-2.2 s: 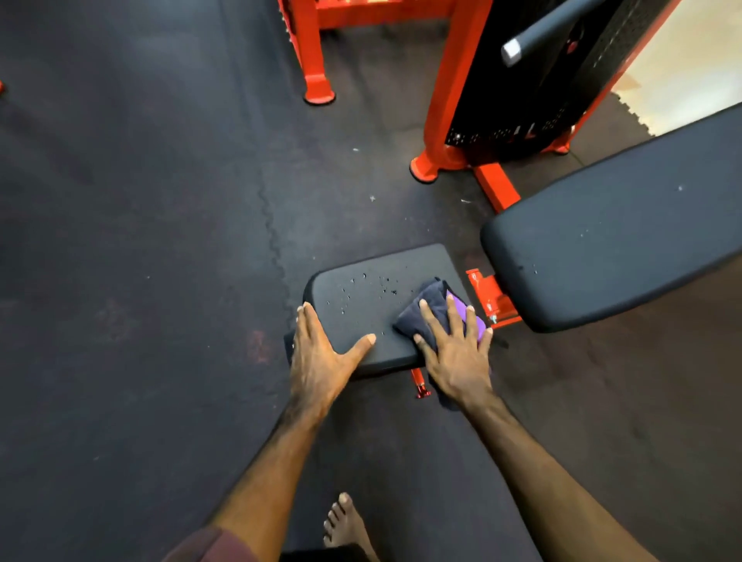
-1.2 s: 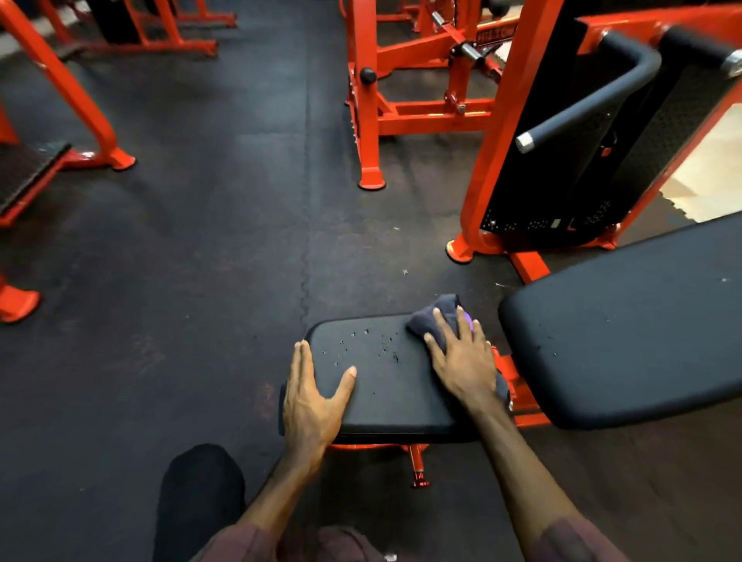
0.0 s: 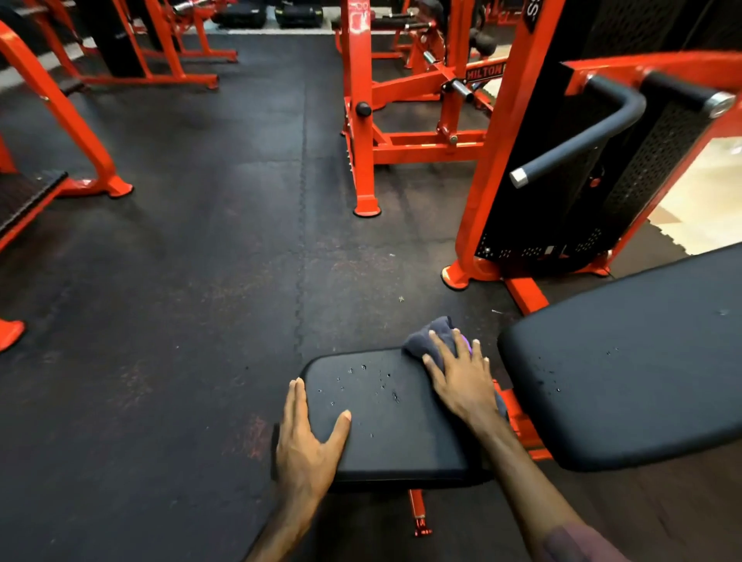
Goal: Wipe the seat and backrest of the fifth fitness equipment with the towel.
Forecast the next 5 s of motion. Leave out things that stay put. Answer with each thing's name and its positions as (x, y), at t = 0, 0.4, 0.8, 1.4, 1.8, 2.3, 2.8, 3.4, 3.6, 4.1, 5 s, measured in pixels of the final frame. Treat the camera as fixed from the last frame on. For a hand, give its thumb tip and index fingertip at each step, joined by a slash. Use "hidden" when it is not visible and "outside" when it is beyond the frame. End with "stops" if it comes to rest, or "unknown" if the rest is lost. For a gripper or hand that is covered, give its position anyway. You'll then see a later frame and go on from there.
grey and purple towel: (450, 357) (428, 358) (416, 359) (383, 385) (386, 405) (402, 430) (398, 429) (346, 435) (361, 433) (347, 387) (319, 374)
left hand: (345, 414)/(296, 380) (346, 417)/(297, 381) (343, 416)/(295, 382) (337, 416)/(292, 380) (327, 422)/(292, 383) (318, 436)/(290, 397) (312, 444)/(290, 403) (299, 453)/(292, 415) (286, 458)/(284, 424) (286, 454)/(284, 423) (271, 458)/(274, 439)
right hand: (424, 360)/(431, 338) (400, 357)/(411, 336) (385, 360)/(396, 336) (365, 395)/(370, 361) (368, 422)/(374, 386) (391, 460)/(386, 419) (382, 442)/(382, 403) (335, 461)/(334, 416) (345, 447)/(346, 405) (325, 394)/(332, 359) (293, 392)/(297, 361)

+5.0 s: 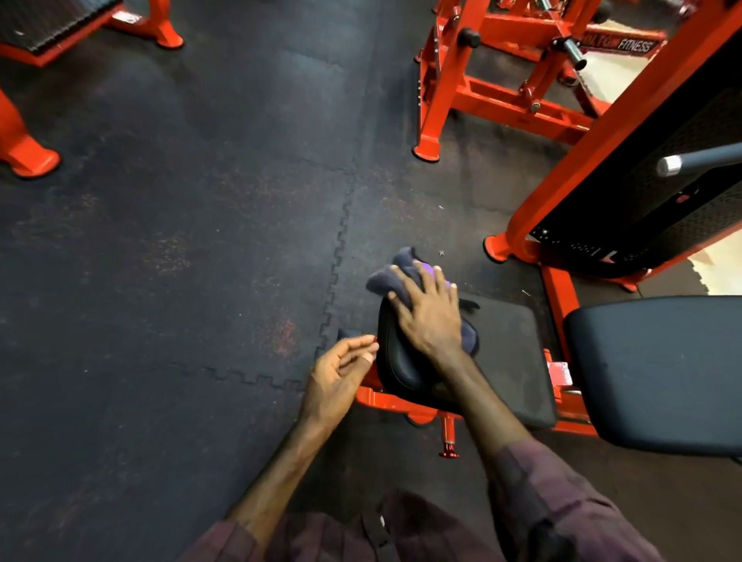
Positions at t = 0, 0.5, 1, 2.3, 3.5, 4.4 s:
grey and purple towel: (419, 295) (462, 384) (546, 401) (492, 295) (405, 320) (509, 415)
left hand: (363, 356)/(368, 340) (401, 320)/(398, 302) (422, 296)/(420, 281) (421, 292)/(421, 280) (342, 311)/(347, 302) (405, 305)/(403, 286)
right hand: (393, 304)/(395, 277) (448, 411)/(456, 368) (553, 385)/(562, 372) (466, 273)/(473, 286) (362, 343)/(375, 329) (489, 434)/(471, 411)

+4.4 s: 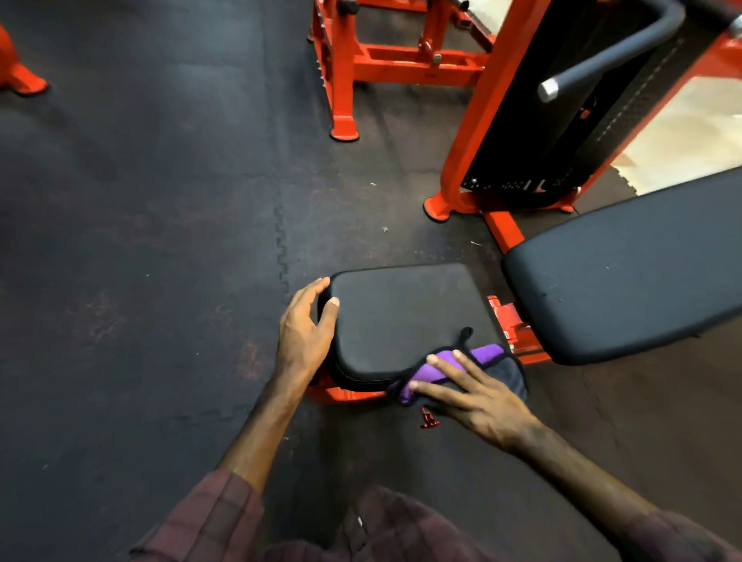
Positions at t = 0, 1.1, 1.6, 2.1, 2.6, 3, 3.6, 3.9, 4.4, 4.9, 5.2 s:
grey and purple towel: (461, 374) (678, 295) (614, 326) (601, 306) (581, 306) (569, 300) (559, 326) (555, 307) (590, 303) (603, 307) (578, 274)
left hand: (334, 301)/(328, 283) (526, 279)/(521, 253) (527, 266)/(527, 242) (505, 270)/(520, 243) (503, 270)/(516, 243) (498, 264)/(511, 243) (488, 263)/(499, 250) (491, 261)/(499, 244) (498, 267)/(504, 245) stops
right hand: (448, 399)/(427, 382) (657, 333)/(675, 288) (573, 331)/(578, 292) (556, 304)/(575, 270) (534, 313)/(547, 276) (526, 308)/(524, 273) (521, 327)/(511, 305) (528, 306)/(519, 285) (568, 317)/(566, 283) (574, 319)/(572, 283) (553, 287)/(556, 255)

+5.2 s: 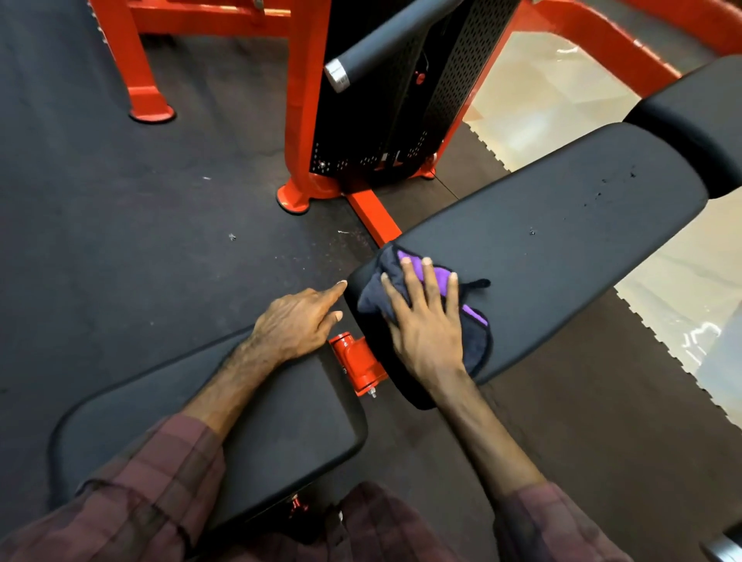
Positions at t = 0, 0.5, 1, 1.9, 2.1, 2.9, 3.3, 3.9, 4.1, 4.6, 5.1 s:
grey and purple towel: (423, 304) (404, 282) (432, 232) (445, 279) (493, 302) (528, 311) (537, 297) (495, 297) (513, 257) (471, 230) (508, 227)
left hand: (337, 312)/(342, 278) (333, 313)/(336, 288) (338, 312)/(345, 279) (378, 264)/(383, 247) (392, 256)/(392, 239) (400, 245)/(395, 239) (411, 235)/(407, 237) (403, 243)/(401, 229) (400, 246)/(399, 229) (400, 244)/(399, 232) (401, 245)/(403, 223)
right hand: (400, 322)/(397, 285) (382, 297)/(375, 263) (383, 231)/(404, 228) (424, 285)/(421, 249) (469, 305)/(469, 264) (504, 322)/(511, 281) (511, 307)/(519, 265) (468, 310)/(456, 270) (480, 262)/(488, 221) (442, 244)/(441, 207) (482, 240)/(480, 202)

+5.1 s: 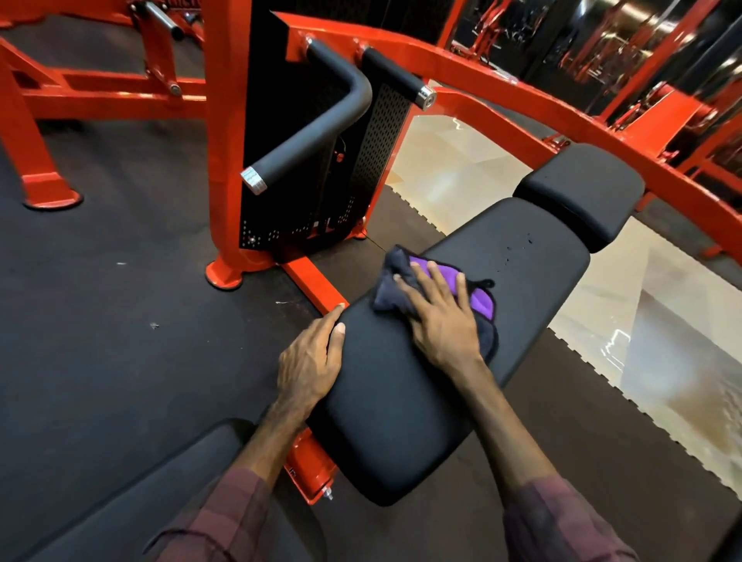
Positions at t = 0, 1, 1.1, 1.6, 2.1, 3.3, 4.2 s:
grey and purple towel: (437, 298) (469, 319) (475, 340) (521, 311) (507, 288) (487, 272) (554, 278)
left hand: (339, 329)/(338, 305) (386, 293)/(382, 275) (393, 289)/(389, 271) (404, 283)/(400, 263) (409, 277)/(410, 252) (410, 277)/(412, 253) (438, 257)/(440, 235)
right hand: (416, 313)/(409, 277) (446, 330)/(439, 293) (462, 348)/(450, 311) (495, 317)/(507, 283) (476, 296)/(483, 262) (466, 285)/(470, 251) (539, 291)/(561, 253)

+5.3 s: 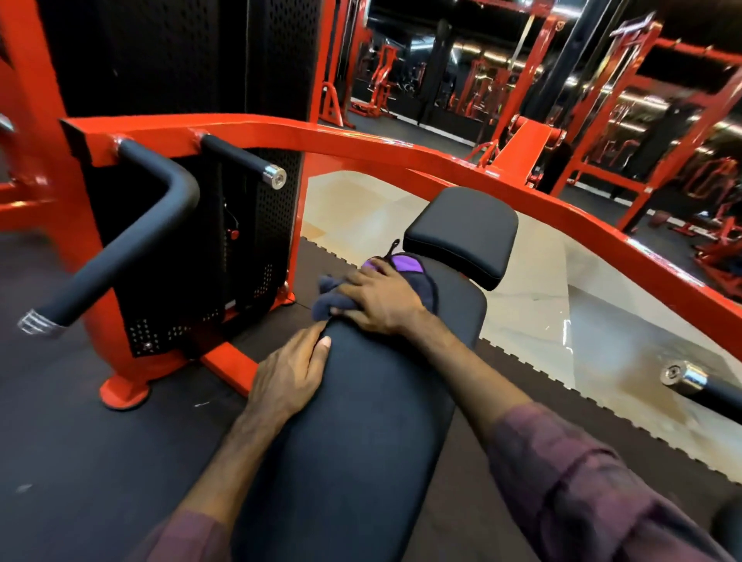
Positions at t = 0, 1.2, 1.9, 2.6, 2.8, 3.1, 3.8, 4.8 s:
grey and purple towel: (380, 287) (332, 333) (212, 511) outside (360, 558) (408, 525) (454, 426) (438, 294)
left hand: (325, 341)/(324, 318) (235, 458)/(227, 422) (105, 537)/(110, 535) (247, 461)/(246, 419) (284, 412)/(278, 369) (336, 371)/(325, 328) (373, 319)/(361, 286) (368, 319)/(359, 289)
right hand: (344, 300)/(347, 285) (263, 359)/(301, 351) outside/(150, 561) outside outside/(358, 536) (373, 555)/(419, 523) (435, 425)/(469, 405) (398, 288)/(405, 263)

